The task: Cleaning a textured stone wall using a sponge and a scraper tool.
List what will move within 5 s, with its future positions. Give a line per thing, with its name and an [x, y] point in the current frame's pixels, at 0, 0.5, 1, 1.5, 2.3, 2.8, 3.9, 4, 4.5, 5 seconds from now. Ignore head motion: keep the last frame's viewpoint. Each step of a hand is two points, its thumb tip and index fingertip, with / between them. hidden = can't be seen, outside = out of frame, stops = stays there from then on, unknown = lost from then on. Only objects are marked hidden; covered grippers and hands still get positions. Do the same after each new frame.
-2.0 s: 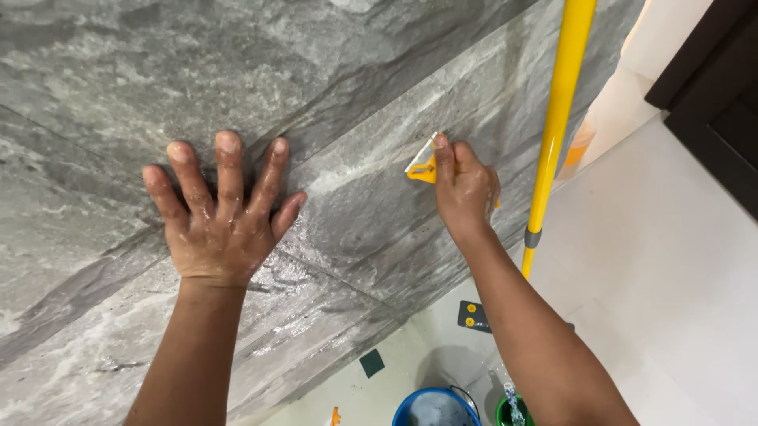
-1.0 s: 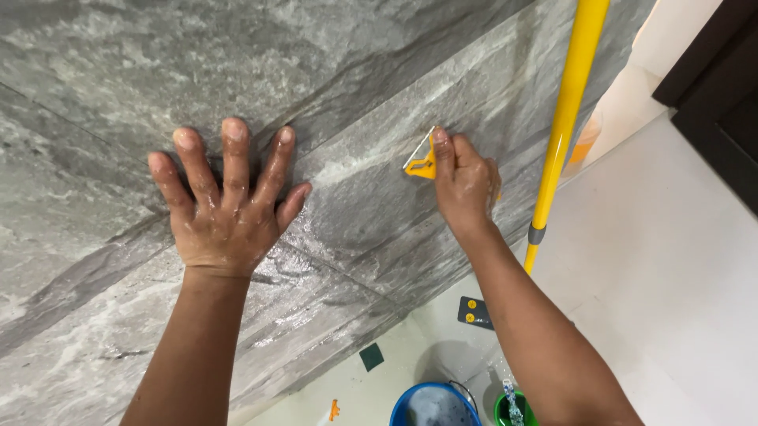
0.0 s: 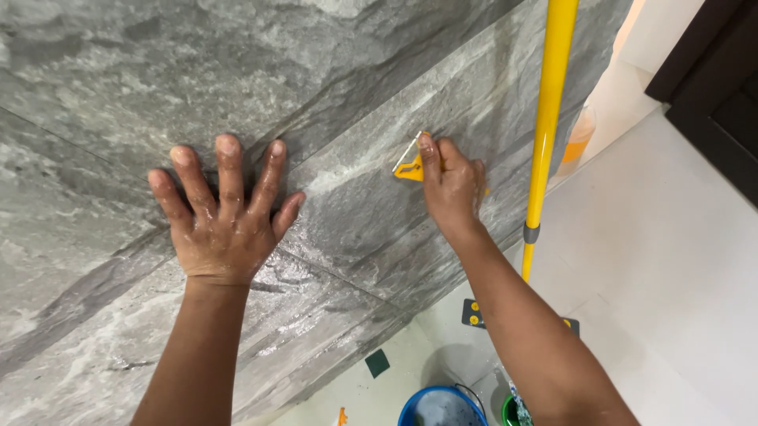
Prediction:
yellow razor scraper: [415, 166] [412, 168] [438, 139] [449, 139] [449, 140] [415, 161] [433, 115] [435, 117] [419, 114] [394, 123]
left hand: [295, 202]/[277, 153] [297, 199]/[278, 152] [296, 197]/[276, 148] [297, 198]/[278, 148] [296, 193]/[279, 142] [293, 194]/[274, 142] [285, 184]/[265, 127] [285, 183]/[264, 126] [285, 179]/[267, 120] [282, 178]/[261, 120]
right hand: [418, 143]/[429, 168] [417, 145]/[424, 166] [444, 118]/[437, 132] [460, 113]/[451, 124] [454, 114]/[452, 134] [426, 137]/[432, 156] [443, 75]/[435, 104] [443, 74]/[436, 106] [427, 69]/[424, 115] [400, 81]/[405, 116]

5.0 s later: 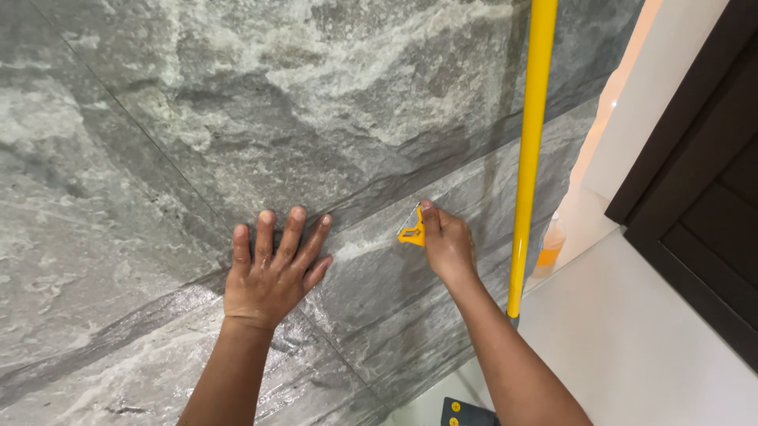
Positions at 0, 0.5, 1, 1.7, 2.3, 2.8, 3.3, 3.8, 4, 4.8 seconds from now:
yellow razor scraper: [416, 231] [419, 231] [390, 227] [398, 208] [271, 160] [232, 170] [220, 181] [233, 178] stops
left hand: [330, 262]/[330, 221] [329, 263]/[330, 222] [327, 258]/[328, 223] [325, 257]/[329, 223] [307, 269]/[311, 232] [16, 267]/outside [22, 270]/outside [18, 270]/outside [19, 269]/outside [17, 270]/outside
right hand: [425, 205]/[423, 226] [428, 207]/[430, 229] [404, 211]/[403, 229] [415, 202]/[408, 217] [265, 167]/[296, 121] [201, 147]/[249, 159] [188, 155]/[238, 165] [199, 145]/[245, 153] [205, 145]/[251, 154] [209, 147]/[249, 146]

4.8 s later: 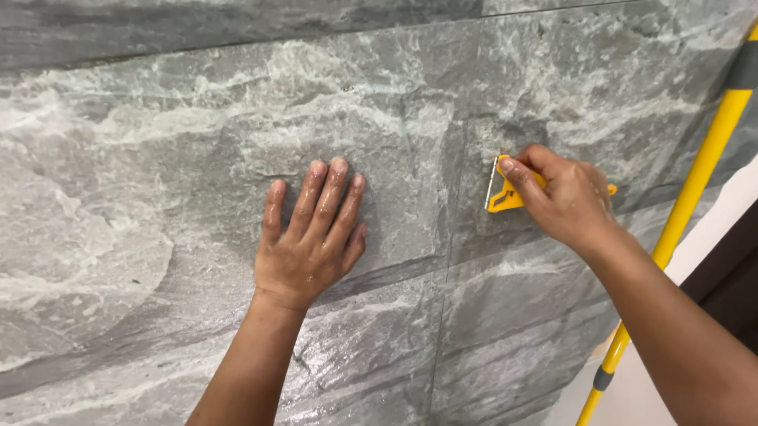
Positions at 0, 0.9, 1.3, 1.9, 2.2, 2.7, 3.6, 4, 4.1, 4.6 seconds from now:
yellow razor scraper: [508, 191] [581, 45] [581, 55] [578, 57] [578, 36] [582, 35] [566, 79] [522, 133] [526, 120] [520, 128]
right hand: [506, 167]/[517, 171] [561, 29]/[565, 48] [562, 34]/[568, 52] [559, 37]/[568, 58] [560, 19]/[572, 37] [561, 23]/[576, 40] [540, 77]/[560, 81] [499, 132]/[539, 127] [501, 125]/[544, 116] [493, 131]/[541, 121]

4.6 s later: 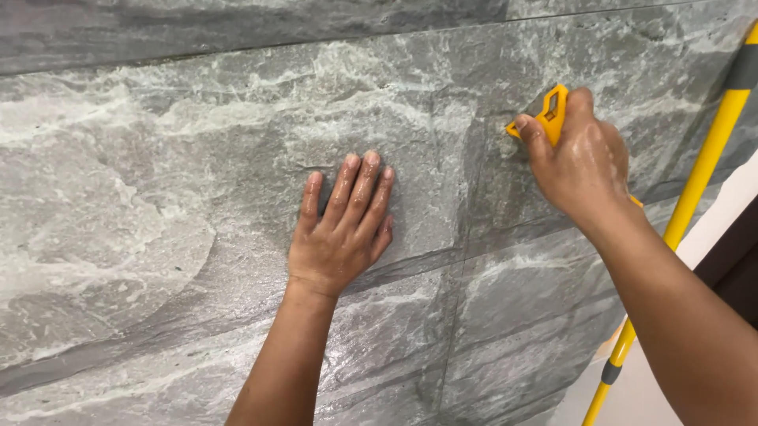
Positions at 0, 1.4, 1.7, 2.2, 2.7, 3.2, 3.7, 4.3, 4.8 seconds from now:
yellow razor scraper: [546, 120] [535, 115] [527, 119] [539, 117] [493, 188] [493, 185] [483, 200] [493, 186] [491, 192]
right hand: [521, 122]/[566, 113] [514, 125]/[554, 112] [508, 131]/[545, 121] [512, 120]/[555, 113] [474, 182]/[494, 189] [474, 178]/[483, 185] [474, 186]/[472, 198] [473, 181]/[487, 184] [475, 184]/[480, 190]

